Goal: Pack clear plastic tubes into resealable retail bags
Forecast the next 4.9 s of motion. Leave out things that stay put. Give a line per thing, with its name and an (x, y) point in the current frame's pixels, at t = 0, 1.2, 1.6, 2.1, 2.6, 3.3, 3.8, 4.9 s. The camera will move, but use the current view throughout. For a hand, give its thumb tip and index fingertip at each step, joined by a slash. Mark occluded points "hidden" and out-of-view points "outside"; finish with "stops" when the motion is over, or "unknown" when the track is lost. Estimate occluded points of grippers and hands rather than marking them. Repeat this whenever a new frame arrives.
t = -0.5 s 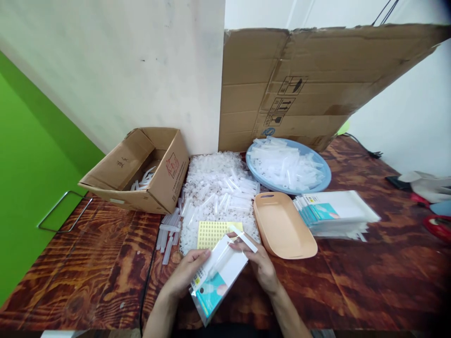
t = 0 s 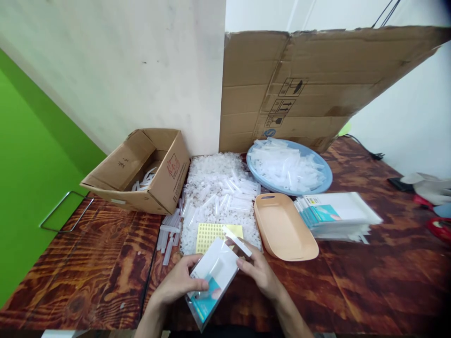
clear retail bag with teal and white card: (214, 280) (214, 297) stops
clear plastic tube: hidden hidden (219, 221) (218, 228) (213, 229) (183, 237) (217, 234) (222, 241)
left hand: (209, 285)/(215, 266) (211, 205)/(212, 203) (209, 225)/(217, 223) (218, 230)/(222, 228) (211, 228)/(215, 236) (190, 228)/(193, 235) (210, 233)/(213, 245) (218, 241)/(221, 250)
right hand: (236, 260)/(226, 241) (233, 209)/(229, 207) (225, 214)/(225, 215) (225, 219)/(226, 225) (213, 220)/(220, 228) (208, 208)/(205, 205) (220, 235)/(218, 231) (223, 237)/(225, 247)

